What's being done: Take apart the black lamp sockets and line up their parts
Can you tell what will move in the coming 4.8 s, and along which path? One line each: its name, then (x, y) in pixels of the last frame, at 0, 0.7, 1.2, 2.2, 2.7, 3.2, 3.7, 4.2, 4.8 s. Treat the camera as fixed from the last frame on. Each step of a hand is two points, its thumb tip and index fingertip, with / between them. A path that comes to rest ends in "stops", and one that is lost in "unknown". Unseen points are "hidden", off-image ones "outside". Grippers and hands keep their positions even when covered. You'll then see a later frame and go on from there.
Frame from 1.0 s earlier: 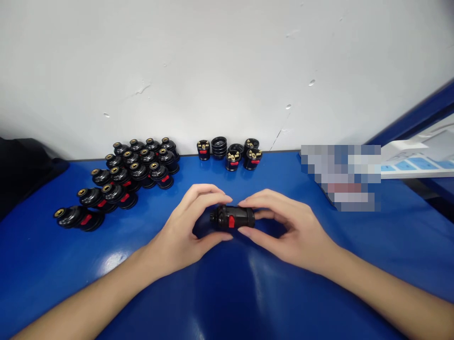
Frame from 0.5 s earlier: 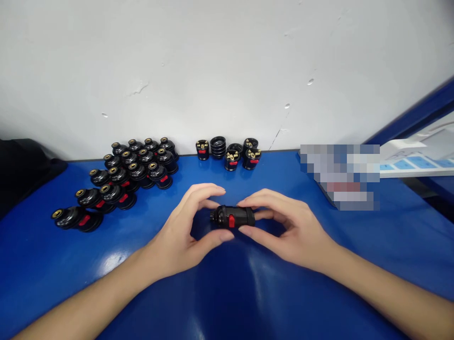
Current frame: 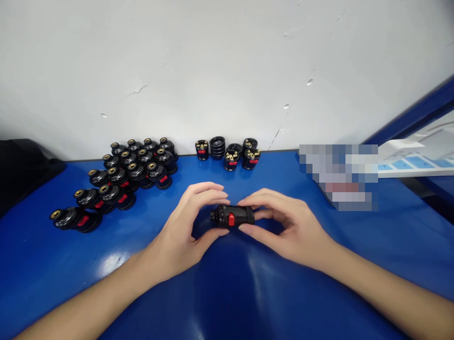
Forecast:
black lamp socket with red switch: (232, 216) (231, 218) (232, 218) (183, 161) (183, 155) (183, 156) (181, 152) stops
black socket body with brass terminals: (201, 150) (201, 150) (201, 150) (201, 150) (201, 150) (201, 150) (201, 150) (204, 146) (203, 160)
left hand: (225, 229)/(228, 197) (225, 228)/(225, 195) (227, 231)/(225, 201) (183, 159)/(185, 156) (176, 148)/(181, 153) (176, 148)/(181, 151) (212, 174)/(207, 173) (201, 159)/(207, 153) (198, 159)/(202, 160)

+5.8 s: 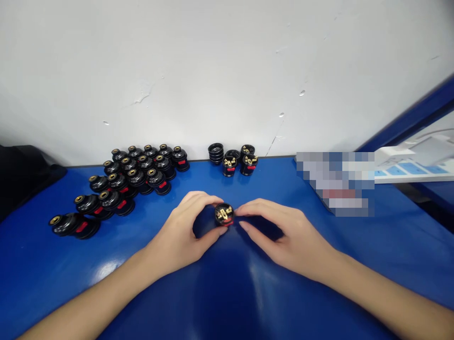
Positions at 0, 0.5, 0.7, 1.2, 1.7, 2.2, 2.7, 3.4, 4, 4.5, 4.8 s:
black socket body with brass terminals: (224, 214) (227, 223) (226, 223) (227, 224) (227, 223) (227, 224) (224, 222) (227, 217) stops
black threaded ring: (232, 154) (232, 154) (232, 154) (233, 154) (236, 147) (242, 209) (243, 210) (244, 219) stops
left hand: (221, 224)/(225, 205) (223, 234)/(233, 219) (222, 233)/(232, 221) (222, 232)/(232, 218) (223, 234)/(233, 218) (222, 236)/(232, 220) (224, 232)/(233, 212) (231, 222)/(231, 209) (235, 237)/(236, 211) (228, 228)/(228, 205) (231, 230)/(234, 209)
right hand: (247, 222)/(235, 219) (251, 166)/(240, 166) (243, 155)/(236, 154) (238, 157)/(236, 161) (241, 153)/(237, 156) (252, 218)/(243, 221) (249, 221)/(242, 202) (248, 231)/(243, 215) stops

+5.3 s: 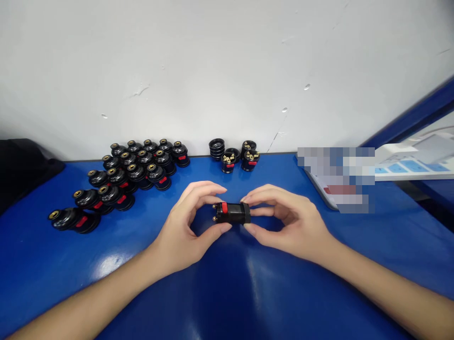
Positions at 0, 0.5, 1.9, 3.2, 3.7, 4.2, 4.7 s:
black socket body with brass terminals: (228, 212) (229, 224) stops
black threaded ring: (246, 212) (241, 223) stops
left hand: (227, 224)/(225, 193) (221, 212)/(227, 193) (233, 228)/(225, 189) (237, 245)/(227, 193) (236, 235)/(225, 190) (230, 229)/(222, 189) (230, 227)/(224, 192)
right hand: (248, 228)/(245, 209) (245, 236)/(239, 217) stops

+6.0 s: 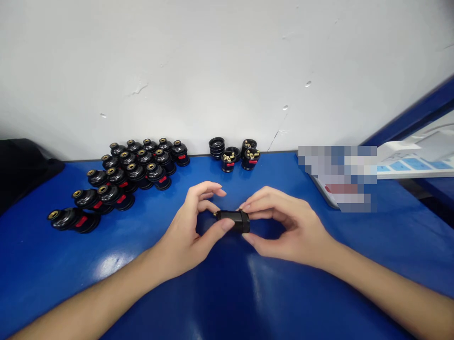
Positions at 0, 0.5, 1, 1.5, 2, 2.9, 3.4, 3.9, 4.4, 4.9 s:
black socket body with brass terminals: (231, 221) (230, 220) (229, 216) (229, 219) (229, 217) (237, 213) (237, 213) (237, 213) (238, 211) (240, 206)
black threaded ring: (245, 222) (244, 221) (243, 216) (243, 222) (242, 218) (232, 221) (232, 221) (231, 221) (231, 221) (253, 212)
black domed socket cap: (216, 143) (216, 143) (216, 143) (216, 143) (216, 143) (216, 143) (217, 143) (213, 175) (209, 206) (212, 214)
left hand: (232, 226)/(223, 190) (229, 221)/(222, 190) (232, 225)/(217, 187) (232, 227)/(218, 187) (232, 228)/(217, 191) (213, 195)/(221, 180) (212, 146)/(218, 147) (211, 181)/(214, 183) (211, 217)/(213, 211) (220, 227)/(216, 191)
right hand: (246, 233)/(241, 216) (247, 231)/(243, 216) (241, 230)/(237, 207) (244, 231)/(237, 216) (242, 227)/(234, 208) (237, 230)/(234, 208) (238, 228)/(233, 210) (239, 226)/(234, 210) (237, 226)/(232, 204) (246, 217)/(243, 204)

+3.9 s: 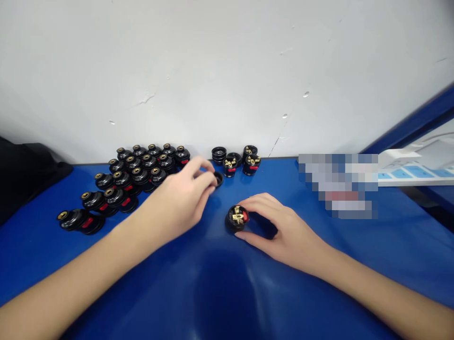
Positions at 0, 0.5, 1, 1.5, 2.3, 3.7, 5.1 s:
black threaded ring: (233, 226) (233, 225) (254, 217) (251, 225) stops
black domed socket cap: (216, 179) (211, 210) (214, 217) (219, 218) (219, 218) (221, 226) (219, 222)
left hand: (213, 185)/(216, 188) (212, 221)/(215, 215) (221, 231)/(218, 195) (228, 226)/(230, 210) (228, 223)/(232, 215) (228, 234)/(237, 216) (227, 229)/(222, 192)
right hand: (240, 231)/(236, 214) (238, 231)/(234, 208) (247, 222)/(244, 209) (247, 228)/(240, 215) (246, 232)/(240, 216) (243, 235)/(239, 213) (243, 235)/(242, 216)

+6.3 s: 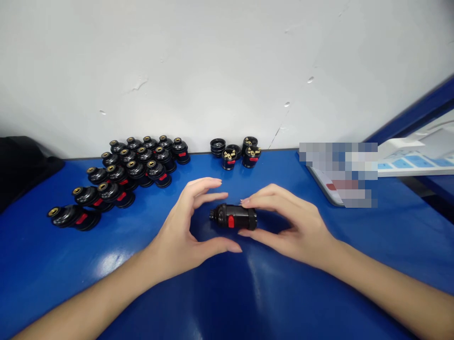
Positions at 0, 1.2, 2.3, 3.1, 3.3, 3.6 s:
black socket body with brass terminals: (238, 217) (238, 218) (195, 186) (182, 161) stops
black threaded ring: (252, 219) (251, 219) (198, 188) hidden hidden hidden
black domed socket cap: (219, 214) (218, 216) (190, 181) (179, 154) stops
left hand: (235, 242)/(222, 185) (232, 230)/(221, 187) (198, 190)/(204, 175) (197, 196)/(202, 178) stops
right hand: (244, 228)/(244, 209) (244, 229)/(242, 209) (244, 217)/(236, 204) stops

